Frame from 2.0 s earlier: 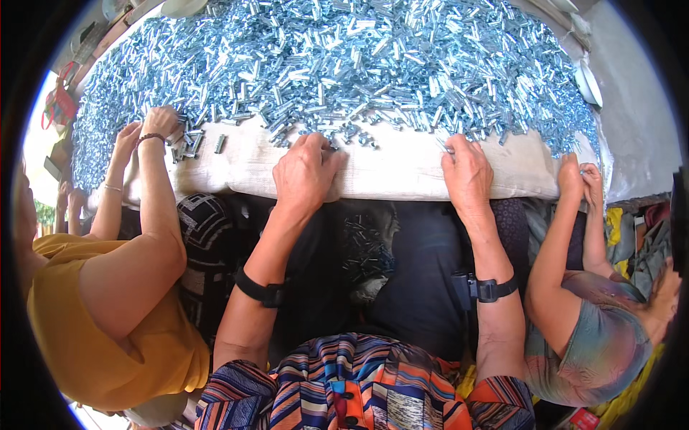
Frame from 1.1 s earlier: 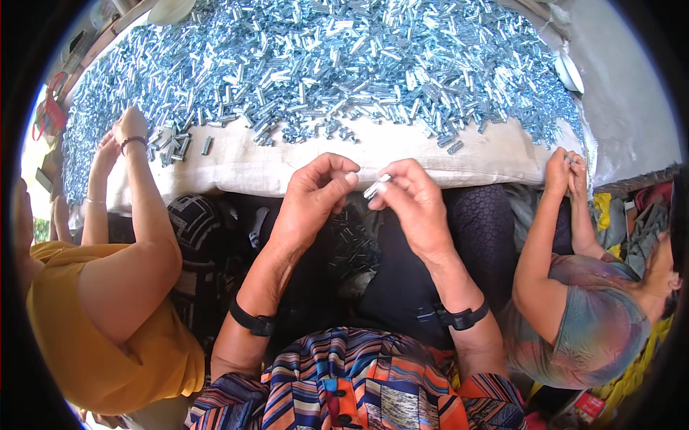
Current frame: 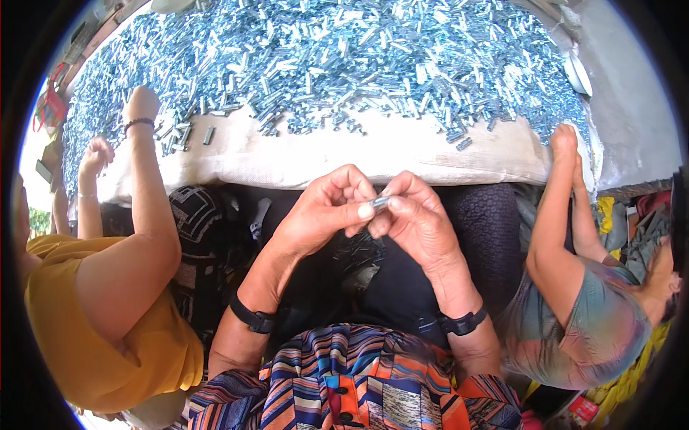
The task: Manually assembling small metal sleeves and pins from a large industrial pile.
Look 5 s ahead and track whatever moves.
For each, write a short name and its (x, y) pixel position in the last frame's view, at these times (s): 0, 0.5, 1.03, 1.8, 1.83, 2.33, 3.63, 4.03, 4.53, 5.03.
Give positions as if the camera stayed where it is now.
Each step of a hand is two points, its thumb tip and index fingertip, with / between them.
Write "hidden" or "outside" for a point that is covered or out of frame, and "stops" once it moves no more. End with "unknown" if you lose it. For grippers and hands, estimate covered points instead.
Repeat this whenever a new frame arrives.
silver metal sleeve: (464, 144) (466, 142) (465, 144) (394, 187) (394, 187) (391, 215) hidden hidden hidden hidden
small metal pin: hidden hidden (350, 129) (379, 185) (380, 185) hidden hidden hidden hidden hidden
silver metal sleeve: (455, 137) (455, 137) (455, 137) (455, 137) (455, 137) (455, 137) (426, 169) (395, 181) (392, 219) hidden
small metal pin: hidden hidden hidden hidden hidden hidden (358, 139) (381, 177) hidden hidden
left hand: (369, 205)/(367, 201) (346, 159)/(343, 150) (350, 137)/(351, 127) (371, 184)/(375, 182) (371, 184)/(375, 183) (373, 219)/(371, 211) (354, 145)/(358, 142) (375, 175)/(377, 174) (382, 223)/(378, 212) (337, 163)/(333, 160)
right hand: (396, 197)/(393, 198) (463, 150)/(472, 139) (457, 155)/(467, 135) (409, 179)/(410, 183) (410, 180)/(410, 184) (401, 199)/(398, 207) (437, 173)/(431, 170) (412, 184)/(405, 178) (409, 211)/(395, 212) (445, 133)/(448, 126)

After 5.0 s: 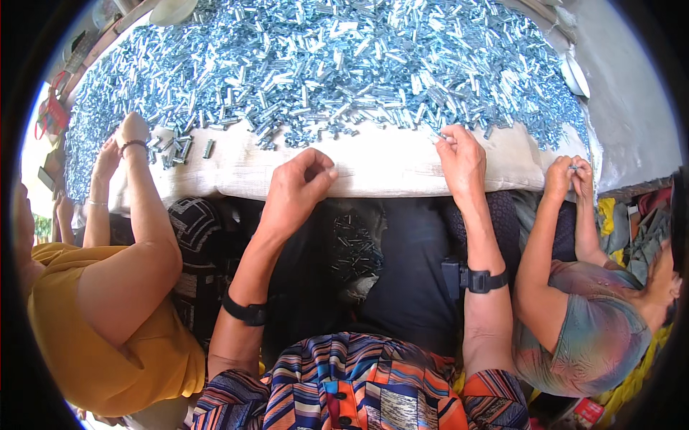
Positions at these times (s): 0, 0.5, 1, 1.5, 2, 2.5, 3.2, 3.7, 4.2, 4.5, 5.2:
silver metal sleeve: (442, 137) (431, 139) (411, 170) (389, 188) (385, 195) (370, 234) hidden hidden hidden hidden hidden
small metal pin: hidden (349, 129) (337, 134) (365, 184) (371, 193) hidden hidden hidden hidden hidden hidden
silver metal sleeve: hidden hidden hidden hidden hidden hidden (426, 135) (413, 162) (389, 179) (372, 181) (364, 203)
small metal pin: hidden hidden hidden hidden hidden hidden hidden hidden hidden (346, 169) (350, 203)
left hand: (333, 175)/(329, 172) (350, 136)/(345, 127) (337, 139)/(336, 136) (356, 176)/(364, 175) (366, 192)/(368, 187) (362, 237)/(361, 221) (344, 135)/(337, 127) (338, 137)/(333, 133) (318, 147)/(316, 141) (335, 164)/(336, 166) (346, 198)/(346, 201)
right hand: (441, 142)/(444, 135) (436, 152)/(438, 147) (425, 175)/(423, 172) (408, 189)/(403, 188) (406, 196)/(402, 194) (389, 213)/(384, 220) (430, 143)/(434, 142) (428, 170)/(423, 163) (407, 183)/(401, 181) (391, 184)/(386, 182) (387, 198)/(382, 199)

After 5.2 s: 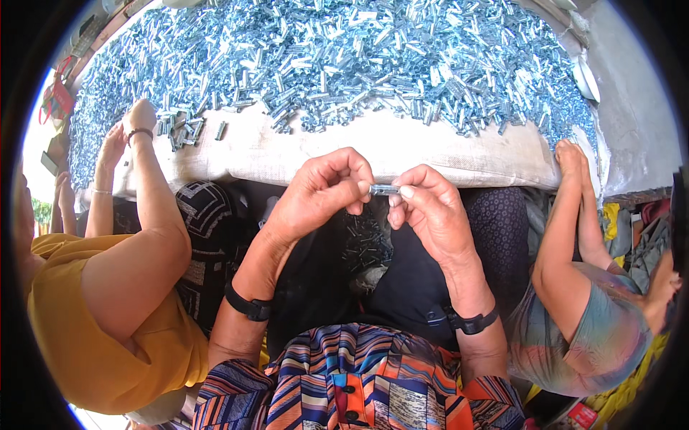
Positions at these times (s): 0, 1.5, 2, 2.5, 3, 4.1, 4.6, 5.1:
silver metal sleeve: hidden (438, 144) (393, 172) (383, 197) hidden hidden hidden hidden
silver metal sleeve: hidden hidden hidden hidden hidden (386, 164) (378, 181) (371, 187)
left hand: (367, 184)/(366, 187) (287, 132)/(282, 126) (356, 170)/(356, 165) (371, 196)/(368, 187) (333, 196)/(327, 189) (311, 152)/(313, 150) (353, 172)/(356, 172) (345, 174)/(346, 185)
right hand: (407, 187)/(402, 187) (443, 149)/(439, 140) (405, 175)/(400, 171) (400, 196)/(392, 193) (430, 137)/(431, 131) (397, 171)/(393, 169) (388, 189)/(386, 182) (385, 193)/(382, 190)

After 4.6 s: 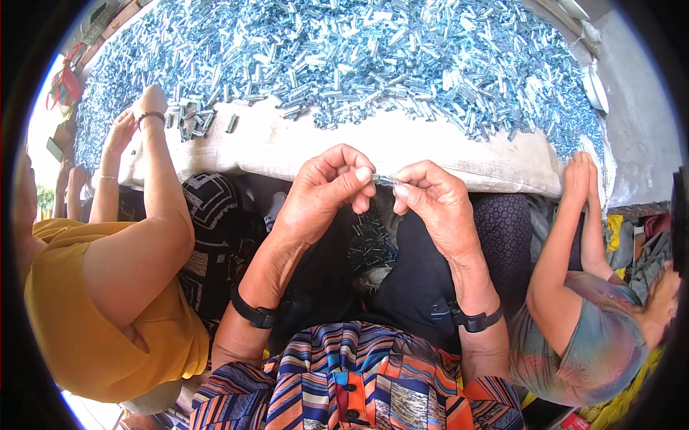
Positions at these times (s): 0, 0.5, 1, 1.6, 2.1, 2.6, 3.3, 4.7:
silver metal sleeve: (390, 181) (382, 186) (382, 191) (383, 201) hidden hidden hidden hidden
silver metal sleeve: hidden hidden hidden hidden hidden (433, 125) (394, 158) hidden
left hand: (366, 170)/(368, 170) (357, 171)/(358, 183) (365, 176)/(363, 182) (369, 188)/(373, 195) (305, 160)/(302, 162) (295, 120)/(284, 116) (321, 140)/(325, 139) (377, 212)/(372, 212)
right hand: (399, 189)/(397, 182) (397, 192)/(393, 190) (396, 197)/(392, 196) (400, 195)/(395, 190) (459, 106)/(455, 94) (440, 119)/(436, 112) (410, 158)/(407, 156) (458, 125)/(462, 120)

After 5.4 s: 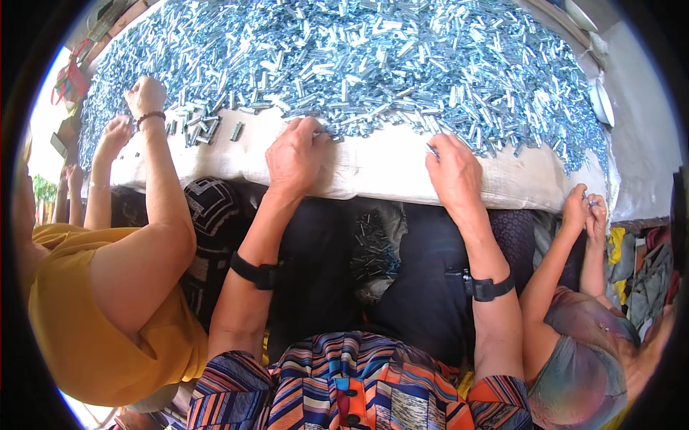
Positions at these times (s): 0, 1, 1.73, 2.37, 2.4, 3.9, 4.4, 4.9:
silver metal sleeve: (433, 150) (382, 180) (372, 229) hidden hidden hidden hidden hidden
small metal pin: (317, 134) (369, 179) hidden hidden hidden hidden hidden hidden
left hand: (324, 137)/(315, 130) (360, 178)/(369, 172) (354, 209)/(356, 198) (327, 139)/(318, 132) (327, 139)/(318, 132) (355, 182)/(362, 177) (360, 187)/(364, 180) (364, 196)/(367, 189)
right hand: (435, 153)/(438, 145) (400, 177)/(398, 177) (389, 215)/(384, 217) (369, 118)/(372, 112) (368, 118)/(372, 113) (377, 198)/(379, 190) (401, 182)/(402, 184) (400, 189)/(400, 190)

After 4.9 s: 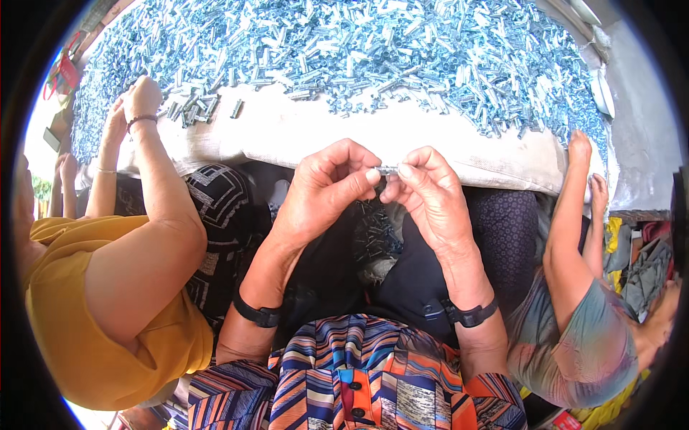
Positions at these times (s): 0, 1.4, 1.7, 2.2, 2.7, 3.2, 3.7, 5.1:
silver metal sleeve: (390, 170) (395, 198) (398, 226) hidden hidden hidden hidden hidden
silver metal sleeve: hidden hidden hidden hidden hidden (390, 107) (389, 166) hidden
small metal pin: hidden hidden hidden hidden hidden (309, 119) (377, 163) hidden
left hand: (372, 173)/(374, 166) (377, 201)/(388, 192) (388, 235)/(390, 222) (351, 187)/(348, 180) (332, 120)/(324, 114) (323, 116)/(319, 113) (369, 157)/(373, 155) (333, 111)/(327, 104)
right hand: (408, 166)/(407, 168) (407, 198)/(414, 200) (411, 221)/(417, 222) (403, 191)/(408, 189) (368, 87)/(367, 84) (393, 116)/(393, 107) (402, 170)/(396, 164) (398, 85)/(396, 84)

